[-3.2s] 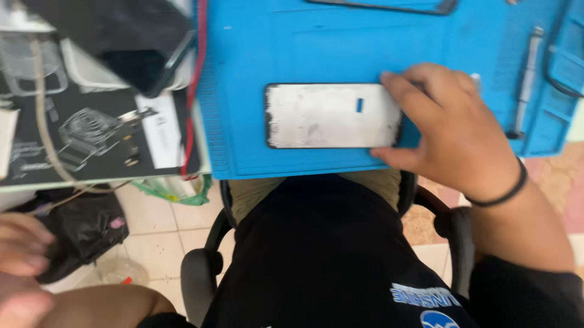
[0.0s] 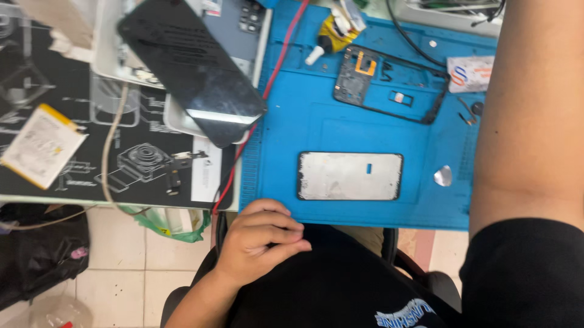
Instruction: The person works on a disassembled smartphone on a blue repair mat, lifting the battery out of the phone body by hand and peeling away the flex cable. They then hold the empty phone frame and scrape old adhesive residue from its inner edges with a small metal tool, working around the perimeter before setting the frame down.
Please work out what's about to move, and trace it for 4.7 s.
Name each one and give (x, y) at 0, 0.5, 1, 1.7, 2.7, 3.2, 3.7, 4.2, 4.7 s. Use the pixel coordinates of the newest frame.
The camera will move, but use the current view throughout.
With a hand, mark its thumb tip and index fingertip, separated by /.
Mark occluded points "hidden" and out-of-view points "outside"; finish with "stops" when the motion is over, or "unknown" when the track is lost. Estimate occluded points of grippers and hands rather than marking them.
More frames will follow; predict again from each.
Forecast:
silver craft knife: hidden hidden hidden hidden hidden hidden hidden (449, 18) (487, 104)
left hand: (304, 248)/(293, 238) (291, 245)/(281, 233) (284, 247)/(276, 235) (278, 255)/(267, 240) (270, 239)/(266, 226) (258, 252)/(264, 231) unknown

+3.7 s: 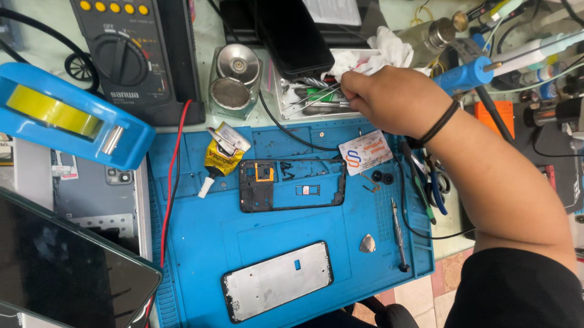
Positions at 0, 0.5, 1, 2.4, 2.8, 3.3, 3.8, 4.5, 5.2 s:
phone frame with silver plate and black rim: (277, 282) (277, 282) (277, 282) (277, 282) (277, 282) (277, 282) (277, 282) (302, 274) (289, 296)
silver craft knife: hidden (336, 84) (385, 168) outside outside (352, 301) (366, 265) (345, 222) (309, 274)
right hand: (357, 100)/(353, 94) (356, 116)/(354, 97) (386, 181)/(387, 161) outside outside (339, 310)/(331, 305) (342, 283)/(342, 255) (332, 260)/(312, 211) (271, 257)/(285, 269)

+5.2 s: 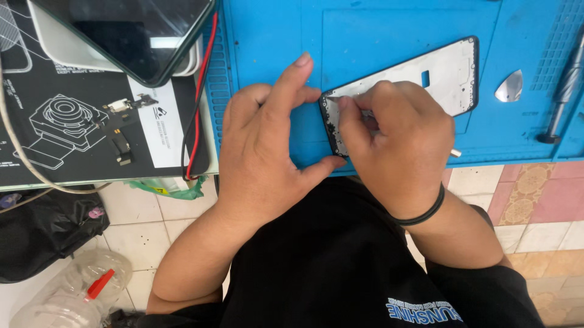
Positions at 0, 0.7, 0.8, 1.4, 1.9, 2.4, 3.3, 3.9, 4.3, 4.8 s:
silver craft knife: (394, 126) (397, 116) (396, 118) (396, 111) (396, 111) (399, 124) (401, 137) (401, 145) stops
left hand: (338, 162)/(306, 62) (334, 155)/(301, 81) (333, 155)/(302, 83) (326, 152)/(299, 86) (325, 152)/(296, 87) (325, 149)/(297, 89) (323, 150)/(302, 88) (319, 151)/(298, 96) (314, 152)/(302, 110) (317, 154)/(304, 107)
right hand: (346, 98)/(363, 114) (331, 99)/(356, 112) (330, 97)/(358, 112) (325, 105)/(357, 114) (330, 111)/(361, 118) (336, 116)/(360, 122) (337, 131)/(362, 140) (335, 137)/(358, 147) (333, 145)/(358, 154) (337, 139)/(361, 149)

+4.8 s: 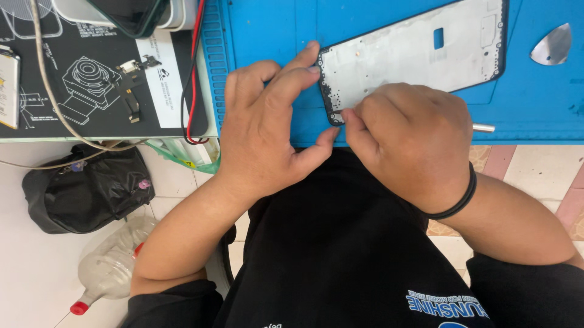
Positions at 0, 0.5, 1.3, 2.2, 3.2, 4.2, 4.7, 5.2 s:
phone frame with silver plate and black rim: (413, 56) (414, 60) (410, 78) (405, 102) (405, 102) stops
silver craft knife: (413, 119) (417, 111) (487, 47) (461, 80) (433, 76) (422, 77) (424, 76) (435, 86)
left hand: (328, 131)/(309, 76) (327, 130)/(314, 76) (333, 133)/(333, 92) (358, 99)/(311, 35) (360, 91)/(289, 5) (358, 109)/(279, 21) (360, 107)/(279, 20) (357, 107)/(287, 25)
right hand: (347, 113)/(371, 124) (343, 113)/(363, 116) (401, 120)/(404, 37) (406, 79)/(413, 42) (360, 64)/(384, 76) (354, 59)/(372, 64) (353, 63)/(375, 69) (356, 83)/(375, 86)

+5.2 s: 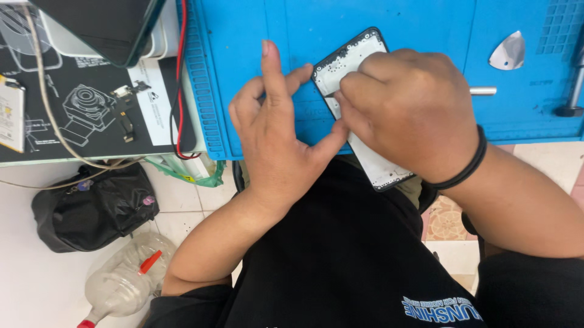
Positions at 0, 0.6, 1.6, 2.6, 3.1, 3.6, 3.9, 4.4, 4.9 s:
phone frame with silver plate and black rim: (379, 108) (369, 107) (364, 107) (356, 72) (359, 66) (353, 67) (353, 68) (352, 69) (345, 72)
silver craft knife: (410, 93) (399, 99) (383, 131) (417, 92) (400, 56) (393, 61) (393, 63) (415, 94) (407, 92)
left hand: (342, 116)/(264, 46) (351, 144)/(316, 82) (352, 165)/(314, 80) (347, 163)/(305, 59) (363, 147)/(276, 22) (363, 150)/(252, 21) (365, 149)/(258, 22) (362, 140)/(278, 31) (345, 136)/(314, 60)
right hand: (337, 94)/(354, 96) (339, 100)/(354, 105) (330, 131)/(344, 136) (336, 118)/(365, 32) (339, 78)/(340, 71) (329, 72)/(345, 78) (329, 75)/(347, 81) (338, 94)/(352, 100) (337, 96)/(348, 99)

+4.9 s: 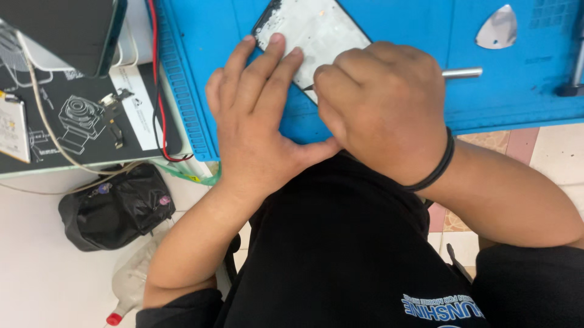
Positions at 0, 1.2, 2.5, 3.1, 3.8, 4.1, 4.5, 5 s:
silver craft knife: (393, 80) (445, 126) (433, 87) (429, 118) (417, 145) (417, 139) (400, 108) (438, 133)
left hand: (339, 129)/(298, 54) (355, 141)/(287, 53) (349, 134)/(286, 51) (350, 131)/(292, 46) (359, 129)/(296, 47) (358, 121)/(295, 45) (352, 113)/(299, 46) (356, 124)/(301, 45)
right hand: (321, 89)/(331, 92) (362, 139)/(368, 135) (364, 134)/(379, 127) (356, 131)/(369, 132) (353, 125)/(362, 127) (350, 120)/(359, 123) (331, 95)/(345, 102) (359, 129)/(373, 132)

